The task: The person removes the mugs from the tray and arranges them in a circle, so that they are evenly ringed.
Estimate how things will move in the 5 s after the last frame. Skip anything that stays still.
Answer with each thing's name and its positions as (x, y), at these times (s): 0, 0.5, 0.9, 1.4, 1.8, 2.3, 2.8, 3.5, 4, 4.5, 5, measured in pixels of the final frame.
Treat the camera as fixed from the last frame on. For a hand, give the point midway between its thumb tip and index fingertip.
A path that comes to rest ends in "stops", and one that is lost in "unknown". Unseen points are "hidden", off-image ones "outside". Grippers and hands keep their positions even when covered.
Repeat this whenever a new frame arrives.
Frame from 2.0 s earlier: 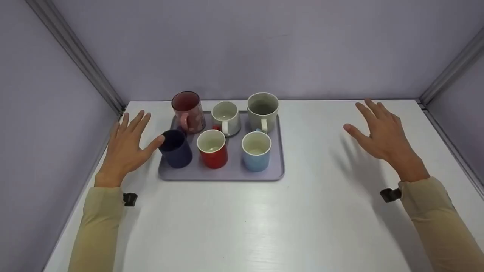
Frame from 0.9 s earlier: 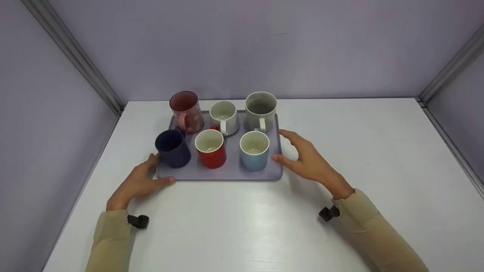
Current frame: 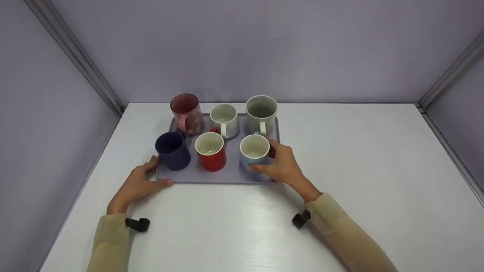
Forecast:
light blue mug: (255, 153) (255, 152) (264, 142) (313, 115) (338, 114) (341, 124) stops
right hand: (254, 154) (253, 152) (263, 142) (313, 114) (338, 112) (342, 119) (344, 122) (344, 124) (347, 117) (295, 114) (236, 136)

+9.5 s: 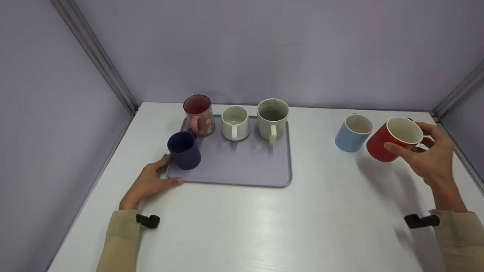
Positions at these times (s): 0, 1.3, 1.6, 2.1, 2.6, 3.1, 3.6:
red mug with white interior: (394, 139) (380, 151) (378, 151) (376, 150) (376, 150) (373, 157) (373, 157)
right hand: (397, 132) (384, 144) (382, 144) (381, 144) (380, 143) (346, 126) (254, 119)

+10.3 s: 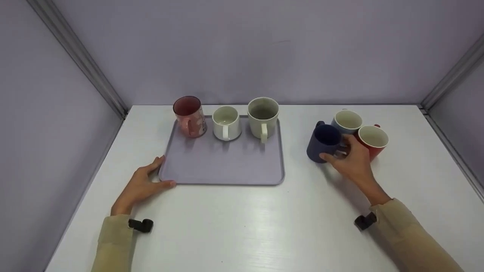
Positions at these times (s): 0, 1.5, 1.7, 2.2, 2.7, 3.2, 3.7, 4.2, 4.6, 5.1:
large cream mug: (263, 118) (263, 118) (263, 118) (263, 118) (263, 118) (263, 118) (263, 118) (263, 118) (268, 112) (296, 112)
right hand: (328, 146) (329, 142) (329, 142) (322, 125) (275, 131) (259, 132) (259, 133) (263, 134) (276, 131) (319, 131)

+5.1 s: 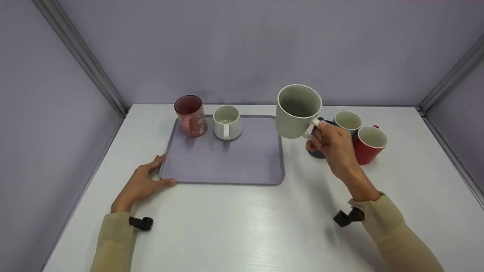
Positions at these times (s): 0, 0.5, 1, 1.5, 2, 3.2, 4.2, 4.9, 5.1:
large cream mug: (297, 112) (337, 124) (362, 137) (369, 157) (370, 164) (370, 166) hidden (374, 166) (374, 166)
right hand: (319, 132) (365, 144) (393, 163) (399, 181) (398, 185) (399, 187) unknown

